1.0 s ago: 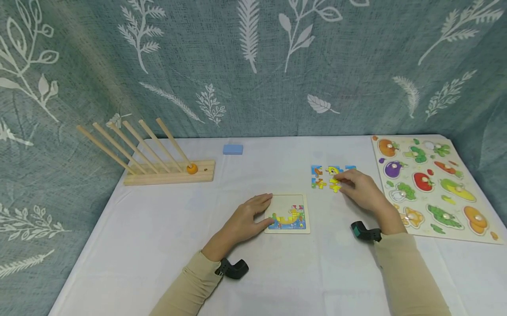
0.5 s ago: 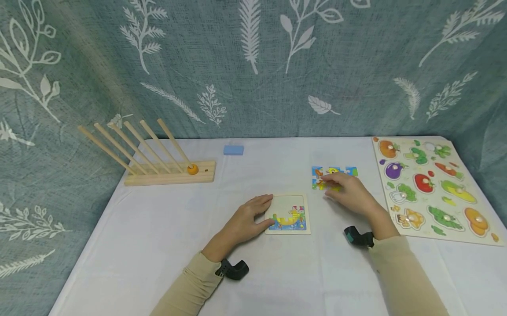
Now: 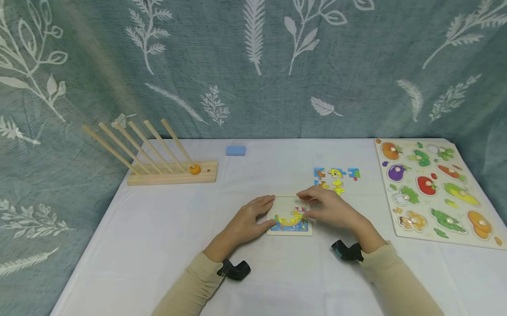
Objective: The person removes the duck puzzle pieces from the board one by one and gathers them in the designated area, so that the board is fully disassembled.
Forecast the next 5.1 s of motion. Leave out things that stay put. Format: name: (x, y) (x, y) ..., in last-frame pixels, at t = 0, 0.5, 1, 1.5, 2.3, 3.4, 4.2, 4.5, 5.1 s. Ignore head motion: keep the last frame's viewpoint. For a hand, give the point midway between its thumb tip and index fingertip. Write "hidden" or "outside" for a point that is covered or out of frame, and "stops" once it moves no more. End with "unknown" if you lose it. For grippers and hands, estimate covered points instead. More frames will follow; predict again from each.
pink and yellow edge puzzle piece: (299, 212) (300, 213) (298, 214) (299, 213) (335, 189) (355, 186) stops
right hand: (290, 203) (286, 213) (286, 214) (287, 211) (322, 188) (345, 182) (321, 183) (297, 196) (269, 216)

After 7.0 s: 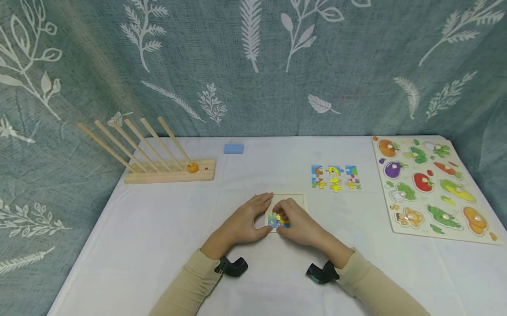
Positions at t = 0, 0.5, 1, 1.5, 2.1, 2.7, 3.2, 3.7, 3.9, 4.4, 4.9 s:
blue corner puzzle piece with green reeds: (273, 220) (273, 221) (274, 218) (307, 201) (317, 199) stops
right hand: (265, 219) (266, 214) (267, 210) (298, 194) (308, 193) (308, 191) (290, 201) (278, 216) stops

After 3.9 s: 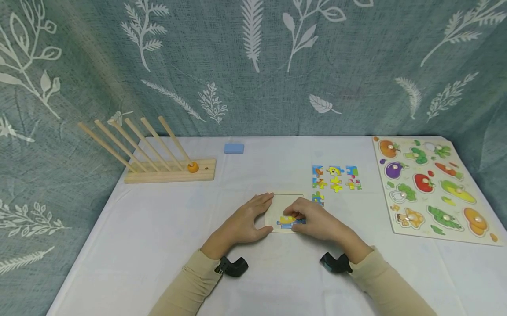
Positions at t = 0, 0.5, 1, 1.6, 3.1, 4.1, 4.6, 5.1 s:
yellow and blue edge puzzle piece: (287, 222) (287, 222) (287, 222) (287, 222) (287, 221) (339, 201) (337, 201) hidden
right hand: (277, 219) (278, 221) (278, 220) (277, 220) (278, 216) (329, 195) (328, 190) (307, 198)

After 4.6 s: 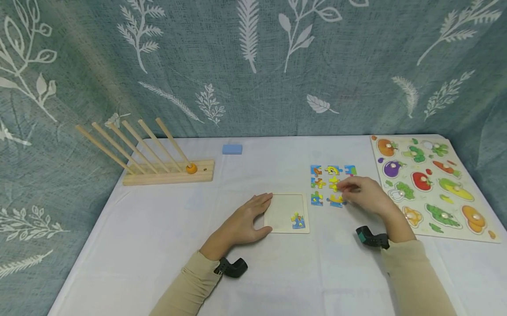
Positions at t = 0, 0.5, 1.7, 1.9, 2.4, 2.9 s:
right hand: (326, 190) (305, 198) (286, 216) (286, 216) (292, 213) unknown

